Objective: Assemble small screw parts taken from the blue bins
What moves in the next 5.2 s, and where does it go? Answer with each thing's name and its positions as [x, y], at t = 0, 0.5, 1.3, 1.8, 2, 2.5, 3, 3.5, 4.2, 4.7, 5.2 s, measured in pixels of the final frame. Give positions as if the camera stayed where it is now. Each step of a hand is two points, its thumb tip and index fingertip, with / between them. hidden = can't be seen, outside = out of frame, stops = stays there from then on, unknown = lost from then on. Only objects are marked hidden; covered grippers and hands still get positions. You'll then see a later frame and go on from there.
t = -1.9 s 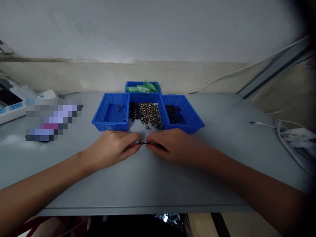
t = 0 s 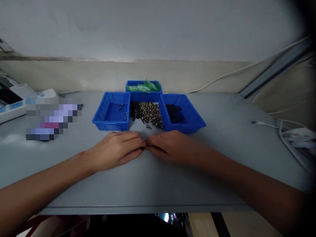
thin black screw: [145, 147] [143, 144] [144, 143] [144, 140] [144, 141] [145, 145] [144, 145] [144, 143] [143, 147] [142, 144] [141, 146]
left hand: [141, 150]/[143, 149] [140, 147]/[141, 146] [139, 146]/[139, 146] [138, 143]/[137, 143] [138, 144]/[139, 142] [141, 149]/[142, 147] [139, 147]/[137, 148] [139, 147]/[135, 148] [139, 150]/[141, 150] [140, 147]/[139, 146] [140, 149]/[140, 147]
right hand: [150, 148]/[153, 149] [151, 147]/[152, 147] [150, 146]/[150, 145] [149, 145]/[150, 145] [149, 147]/[149, 146] [149, 146]/[150, 148] [148, 151]/[149, 148] [150, 146]/[148, 145] [149, 148]/[148, 147] [153, 144]/[151, 145] [150, 146]/[152, 145]

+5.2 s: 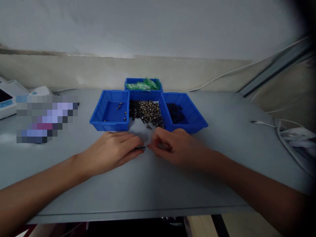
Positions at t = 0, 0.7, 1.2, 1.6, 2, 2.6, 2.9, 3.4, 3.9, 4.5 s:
thin black screw: [141, 147] [144, 146] [144, 144] [145, 149] [147, 152] [145, 144] stops
right hand: [151, 148]/[153, 147] [151, 149]/[152, 151] [152, 148]/[152, 148] [152, 150]/[154, 153] [151, 153]/[153, 156] [153, 147]/[152, 148] stops

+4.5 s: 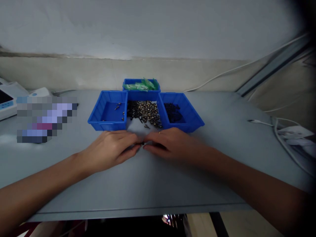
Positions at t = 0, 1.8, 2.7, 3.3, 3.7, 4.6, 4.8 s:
thin black screw: [143, 143] hidden hidden hidden hidden [136, 141] [139, 141]
small dark metal sleeve: hidden hidden [129, 115] [138, 132] [139, 140] [131, 145] [133, 146]
left hand: [138, 148]/[138, 147] [133, 141]/[135, 131] [130, 130]/[132, 119] [127, 146]/[138, 135] [136, 144]/[132, 148] [132, 146]/[128, 148] [133, 148]/[129, 151]

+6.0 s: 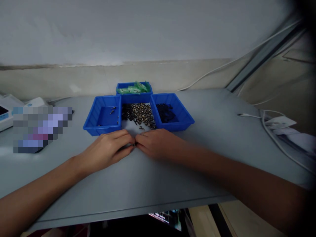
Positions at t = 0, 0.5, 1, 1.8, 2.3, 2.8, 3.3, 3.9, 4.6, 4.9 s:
left hand: [132, 148]/[132, 148] [129, 145]/[129, 145] [130, 145]/[126, 146] [131, 146]/[133, 145] [131, 148]/[136, 144] [131, 146]/[132, 145] [131, 147]/[133, 144] [131, 147]/[129, 149] stops

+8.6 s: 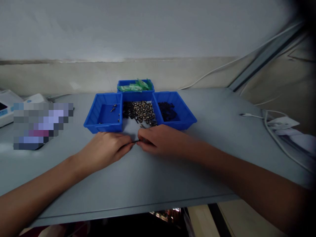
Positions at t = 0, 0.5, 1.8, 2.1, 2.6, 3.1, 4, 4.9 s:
small dark metal sleeve: hidden hidden hidden [132, 136] hidden hidden [132, 141] [129, 142]
left hand: [131, 145]/[127, 148] [132, 142]/[129, 144] [132, 140]/[127, 144] [133, 142]/[134, 138] [132, 143]/[135, 141] [130, 143]/[130, 142] [131, 144]/[129, 143] [131, 145]/[125, 147]
right hand: [141, 144]/[145, 145] [141, 142]/[144, 143] [141, 138]/[144, 139] [140, 138]/[143, 140] [140, 140]/[141, 142] [136, 144]/[140, 141] [142, 142]/[142, 142] [140, 142]/[143, 144]

